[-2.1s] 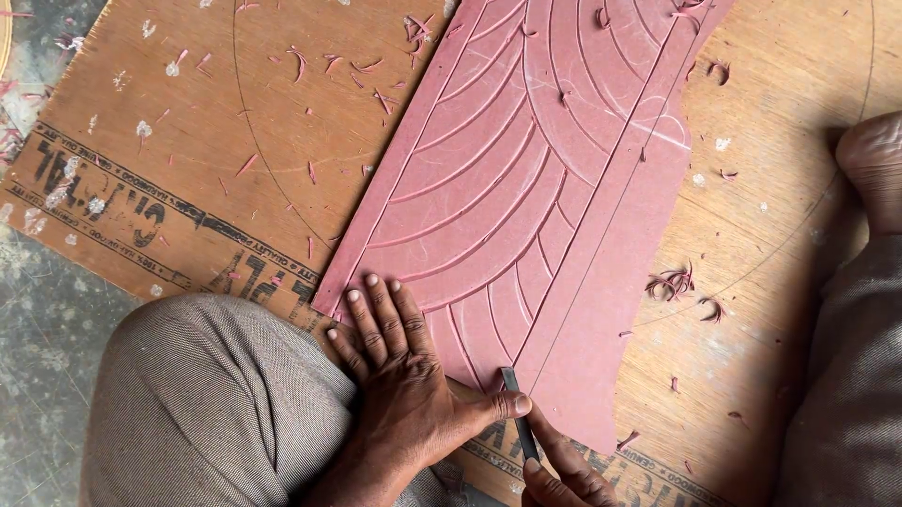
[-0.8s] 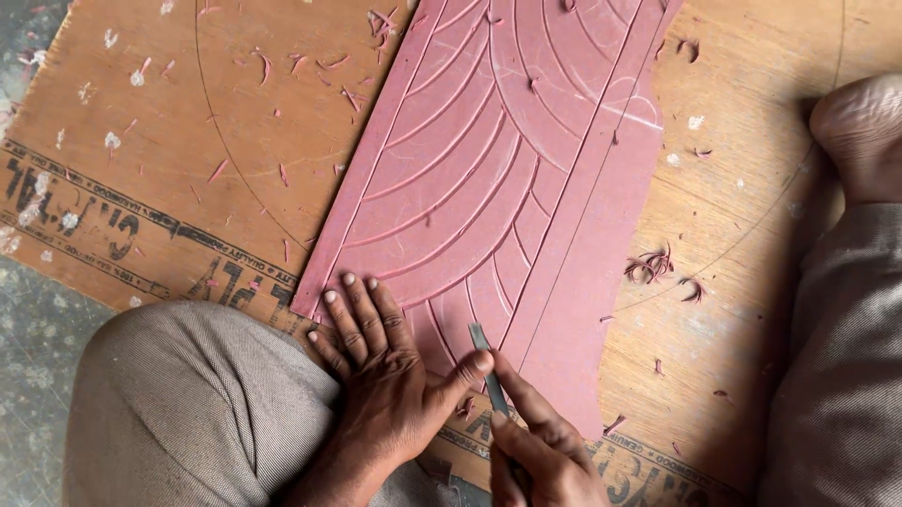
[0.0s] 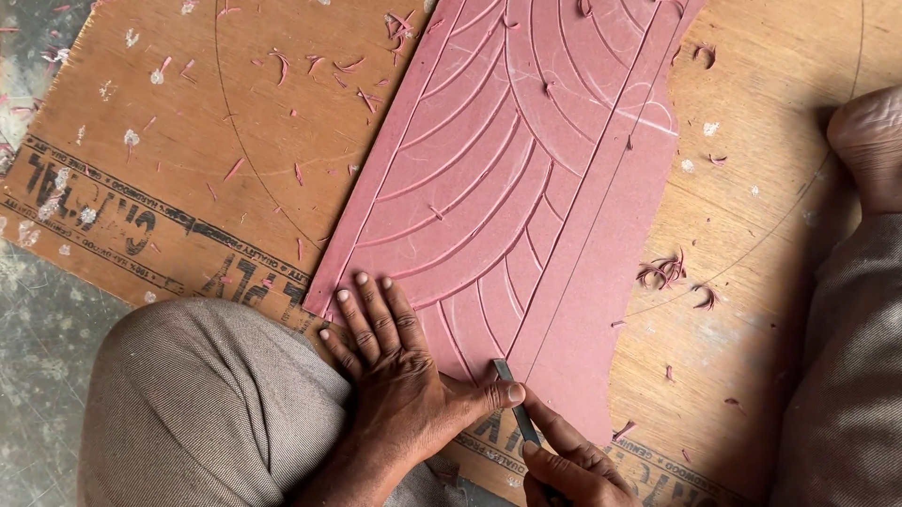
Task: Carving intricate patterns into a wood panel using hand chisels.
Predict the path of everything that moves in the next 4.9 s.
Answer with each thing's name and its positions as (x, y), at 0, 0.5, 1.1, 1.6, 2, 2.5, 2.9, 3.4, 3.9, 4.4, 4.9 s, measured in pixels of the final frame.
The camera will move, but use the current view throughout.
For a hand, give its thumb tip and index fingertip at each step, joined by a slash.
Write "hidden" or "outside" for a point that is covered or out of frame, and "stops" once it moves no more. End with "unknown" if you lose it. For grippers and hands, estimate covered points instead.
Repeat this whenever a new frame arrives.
flat steel chisel with dark handle: (528, 435) (523, 431) (511, 403) (528, 432) (522, 426) (510, 405) (524, 427) (524, 421) (509, 402) (539, 374) (525, 407)
left hand: (518, 395)/(379, 278) (515, 392)/(378, 275) (505, 365)/(378, 281) (516, 395)/(379, 278) (513, 389)/(380, 278) (505, 366)/(385, 282) (514, 390)/(379, 281) (515, 381)/(382, 281) (502, 361)/(385, 279) (494, 356)/(380, 270) (510, 357)/(367, 233)
right hand: (533, 446)/(524, 410) (525, 445)/(512, 404) (508, 411)/(496, 361) (533, 443)/(520, 402) (525, 435)/(514, 398) (513, 418)/(502, 364) (527, 438)/(513, 394) (528, 434)/(514, 388) (508, 415)/(497, 361) (534, 395)/(532, 333) (522, 423)/(511, 366)

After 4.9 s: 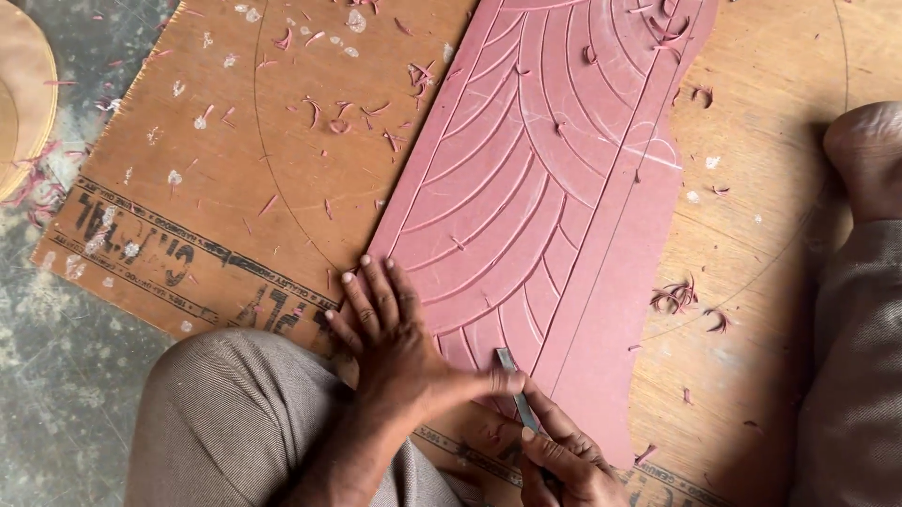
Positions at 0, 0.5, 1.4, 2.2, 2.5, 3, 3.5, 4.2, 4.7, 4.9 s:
flat steel chisel with dark handle: (530, 424) (521, 416) (524, 411) (510, 364) (519, 410) (520, 398) (518, 397) (516, 394) (520, 385) (517, 376)
left hand: (514, 371)/(378, 258) (513, 378)/(378, 259) (512, 373)/(380, 257) (502, 334)/(378, 253) (512, 369)/(384, 256) (512, 359)/(384, 254) (511, 355)/(386, 254) (509, 356)/(385, 253) (512, 345)/(387, 251) (508, 337)/(385, 252)
right hand: (528, 438)/(515, 384) (520, 430)/(508, 381) (521, 423)/(514, 387) (508, 373)/(501, 316) (519, 414)/(511, 372) (516, 403)/(505, 357) (516, 399)/(508, 359) (514, 401)/(506, 354) (518, 392)/(507, 341) (516, 380)/(507, 333)

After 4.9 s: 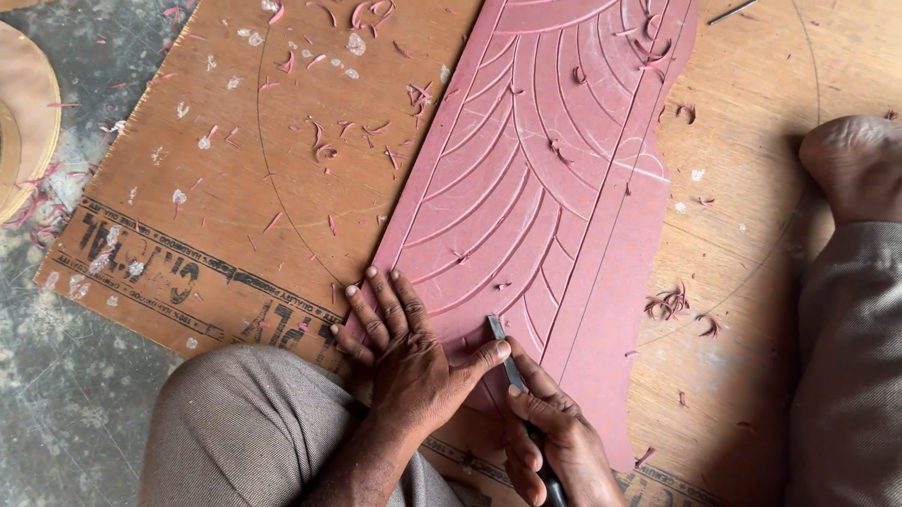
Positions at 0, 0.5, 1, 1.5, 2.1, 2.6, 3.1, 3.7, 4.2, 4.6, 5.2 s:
flat steel chisel with dark handle: (519, 389) (520, 391) (631, 419) (549, 430) (552, 428) (555, 425) (540, 401) (554, 423) (558, 416) (552, 407) (547, 400)
left hand: (509, 351)/(387, 272) (511, 355)/(387, 273) (498, 288)/(374, 224) (547, 388)/(408, 280) (546, 385)/(407, 280) (546, 378)/(409, 279) (536, 358)/(409, 278) (547, 377)/(410, 275) (547, 373)/(410, 274) (542, 364)/(411, 271) (537, 356)/(413, 277)
right hand: (518, 393)/(507, 347) (521, 397)/(509, 353) (628, 432)/(613, 379) (551, 443)/(539, 403) (553, 444)/(543, 401) (559, 427)/(543, 395) (545, 404)/(527, 365) (557, 429)/(543, 398) (563, 417)/(546, 388) (557, 416)/(541, 376) (550, 408)/(538, 368)

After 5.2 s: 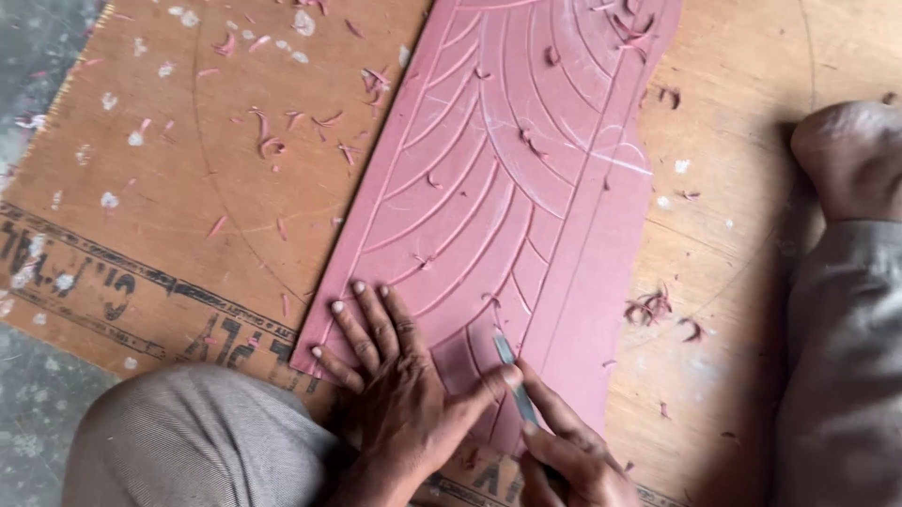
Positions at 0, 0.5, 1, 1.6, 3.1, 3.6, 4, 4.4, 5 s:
flat steel chisel with dark handle: (528, 415) (544, 426) (531, 404) (535, 414) (531, 397) (522, 383) (589, 376) (642, 423) (624, 411)
left hand: (517, 373)/(380, 283) (531, 391)/(381, 283) (522, 371)/(379, 280) (524, 375)/(380, 280) (523, 368)/(379, 275) (512, 349)/(375, 274) (494, 326)/(379, 270) (425, 176)/(308, 100) (544, 384)/(424, 246)
right hand: (531, 426)/(520, 378) (552, 436)/(530, 393) (537, 411)/(517, 365) (541, 424)/(523, 380) (536, 414)/(516, 361) (522, 387)/(511, 341) (586, 390)/(572, 320) (653, 444)/(633, 375) (631, 445)/(618, 386)

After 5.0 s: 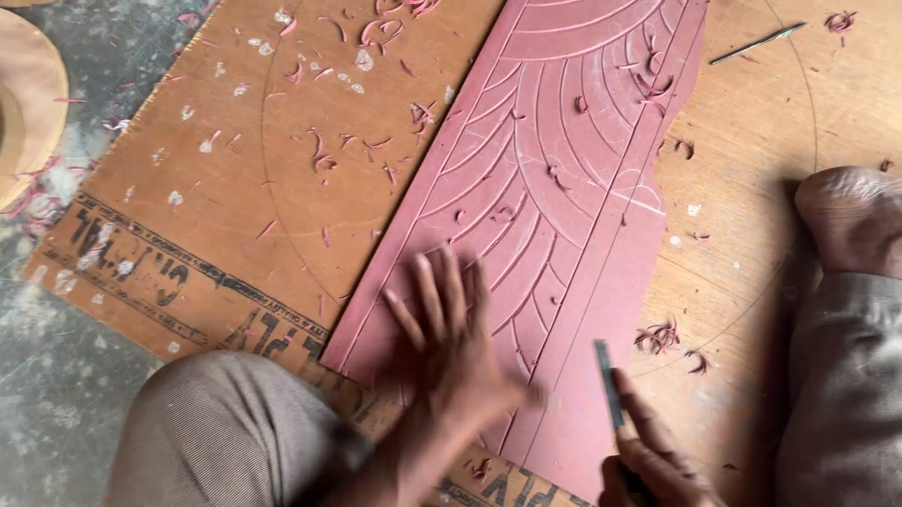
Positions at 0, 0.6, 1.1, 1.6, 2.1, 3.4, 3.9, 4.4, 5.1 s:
flat steel chisel with dark handle: (620, 421) (559, 413) (559, 410) (558, 401) (552, 372) (563, 384) (552, 367) (557, 376) (561, 374)
left hand: (547, 380)/(449, 252) (557, 367)/(430, 239) (557, 365)/(428, 241) (557, 355)/(432, 239) (551, 334)/(433, 239) (557, 342)/(437, 233) (551, 329)/(436, 236) (556, 337)/(437, 234) (557, 335)/(439, 234)
right hand: (626, 452)/(615, 397) (561, 427)/(550, 389) (561, 412)/(550, 383) (563, 405)/(551, 376) (553, 369)/(538, 336) (568, 387)/(549, 355) (556, 371)/(540, 335) (559, 379)/(545, 345) (564, 377)/(544, 343)

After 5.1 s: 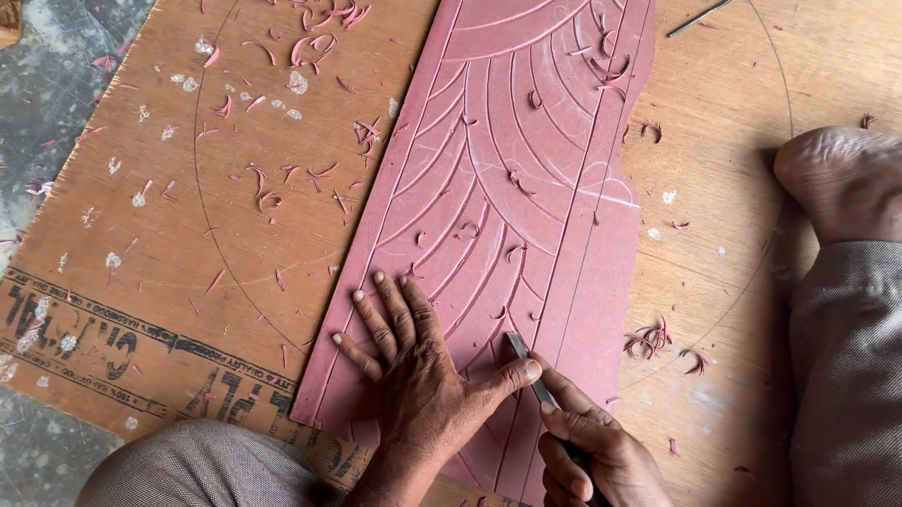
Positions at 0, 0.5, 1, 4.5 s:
flat steel chisel with dark handle: (548, 404) (538, 392) (545, 388) (674, 305)
left hand: (537, 370)/(394, 271) (527, 352)/(395, 271) (536, 367)/(393, 260) outside
right hand: (551, 411)/(527, 368) (538, 390)/(520, 338) (550, 399)/(529, 351) (701, 239)/(685, 241)

